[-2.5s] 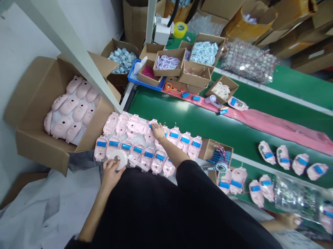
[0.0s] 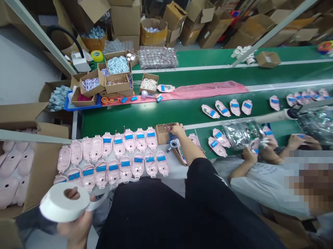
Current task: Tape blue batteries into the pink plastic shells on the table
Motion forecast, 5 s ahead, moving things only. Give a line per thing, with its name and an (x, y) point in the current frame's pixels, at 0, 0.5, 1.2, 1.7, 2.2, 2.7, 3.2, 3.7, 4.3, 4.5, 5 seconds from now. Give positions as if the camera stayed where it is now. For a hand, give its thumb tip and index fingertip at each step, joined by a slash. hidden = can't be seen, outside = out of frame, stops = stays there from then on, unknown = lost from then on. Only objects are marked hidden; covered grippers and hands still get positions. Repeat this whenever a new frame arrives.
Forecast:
white tape roll: hidden (81, 189) (84, 193) (83, 196) (80, 199) (79, 201) (87, 193) (89, 194) (88, 192) (85, 188) (60, 212)
blue battery with wires: hidden hidden (170, 133) (155, 139) (133, 152) (128, 160) (115, 185) (101, 188) (101, 179) (102, 160) (97, 145)
blue battery with wires: hidden hidden hidden hidden hidden (131, 155) hidden hidden (125, 161) stops

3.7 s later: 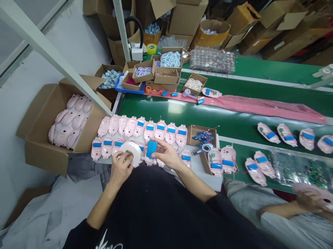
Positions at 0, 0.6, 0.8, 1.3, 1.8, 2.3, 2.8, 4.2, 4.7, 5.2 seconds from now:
white tape roll: (131, 154) (129, 152) (125, 149) (100, 160) (94, 149) (105, 140) (125, 146) (133, 147) (138, 151) (125, 152)
blue battery with wires: (151, 149) (142, 146) (142, 133) (131, 123) stops
blue battery with wires: hidden (156, 143) (156, 143) (156, 143) (156, 143) (156, 143) (157, 142) (165, 151) (155, 147) (136, 146)
left hand: (129, 161)/(134, 156) (128, 160)/(134, 152) (125, 159)/(130, 150) (104, 165)/(105, 160) (98, 156)/(95, 151) (107, 147)/(107, 141) (124, 155)/(126, 148) (131, 156)/(134, 148) (131, 159)/(141, 152) (124, 159)/(129, 152)
right hand: (151, 157)/(148, 138) (138, 152)/(138, 142) (140, 132)/(141, 128) (133, 126)/(133, 123) (130, 127)/(130, 122) (124, 165)/(124, 164) (161, 148)/(155, 144) (162, 148)/(160, 141) (154, 152)/(152, 140) (136, 145)/(137, 140)

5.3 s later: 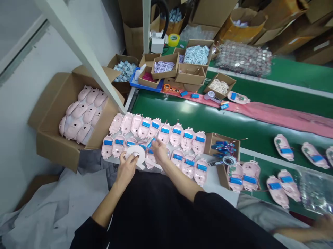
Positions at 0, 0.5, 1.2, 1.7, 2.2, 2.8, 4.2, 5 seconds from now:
white tape roll: (135, 155) (105, 150) (132, 132) (141, 133) (140, 134) (135, 134) (175, 152) (166, 157)
blue battery with wires: (150, 143) (135, 119) (136, 121) (138, 121) (137, 124) hidden (138, 121) (138, 121)
blue battery with wires: hidden hidden hidden hidden hidden hidden (214, 177) (186, 172)
left hand: (134, 164)/(140, 157) (105, 157)/(109, 152) (127, 139)/(133, 135) (138, 140)/(140, 136) (137, 142)/(139, 139) (134, 137)/(136, 135) (173, 162)/(179, 159) (163, 167)/(167, 159)
right hand: (152, 139)/(153, 134) (136, 122)/(136, 118) (137, 123)/(136, 120) (139, 124)/(137, 120) (138, 127)/(136, 125) (138, 124)/(133, 122) (206, 174)/(209, 158) (179, 170)/(183, 149)

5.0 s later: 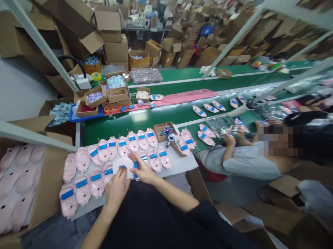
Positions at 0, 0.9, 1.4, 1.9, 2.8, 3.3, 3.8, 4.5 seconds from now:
white tape roll: (123, 169) (105, 177) (95, 181) (71, 200) (84, 171) (88, 167) stops
blue battery with wires: (135, 169) (129, 151) (107, 168) (78, 156) (83, 157) stops
right hand: (128, 171)/(128, 153) (131, 162)/(128, 153) (104, 167)/(105, 162) (78, 161)/(77, 155) (80, 158)/(82, 156) (83, 158)/(86, 154) (83, 158)/(84, 155) (86, 159)/(85, 157)

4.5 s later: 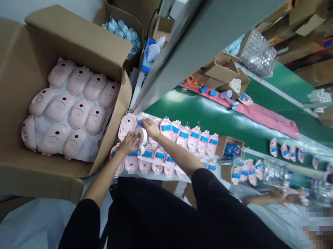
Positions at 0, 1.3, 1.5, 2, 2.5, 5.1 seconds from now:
white tape roll: (140, 136) (141, 138) (142, 138) (142, 138) (143, 138) (206, 200)
blue battery with wires: (140, 122) (151, 119) (143, 121) (140, 124) stops
left hand: (138, 145)/(141, 138) (138, 146)/(141, 141) (138, 147)/(141, 141) (138, 148)/(141, 141) (139, 148)/(141, 142) (190, 198)/(188, 186)
right hand: (142, 126)/(140, 122) (154, 118)/(148, 116) (145, 123)/(143, 119) (143, 127)/(139, 123) (139, 125)/(142, 122) (237, 139)/(235, 140)

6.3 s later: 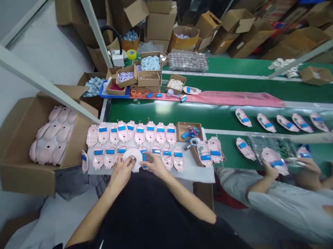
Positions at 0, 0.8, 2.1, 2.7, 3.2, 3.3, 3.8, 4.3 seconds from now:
white tape roll: (132, 159) (82, 159) (112, 145) (112, 145) (112, 145) (112, 145) (117, 143) (117, 145)
blue battery with wires: (144, 159) (87, 141) (110, 155) (81, 175) (93, 152) (106, 141) (152, 105) (153, 103)
pink plastic shell: (92, 135) (92, 135) (81, 177) (80, 194) (93, 169) (109, 156) (152, 108) (152, 106)
left hand: (127, 166)/(137, 159) (96, 167)/(98, 159) (71, 177)/(77, 178) (71, 201)/(83, 198) (87, 165)/(92, 168) (107, 159)/(109, 159) (118, 149)/(117, 146) (118, 151)/(119, 147)
right hand: (140, 163)/(143, 155) (96, 139)/(101, 137) (115, 162)/(121, 151) (87, 193)/(84, 176) (101, 167)/(103, 157) (118, 159)/(119, 153) (155, 109)/(155, 114) (124, 143)/(124, 146)

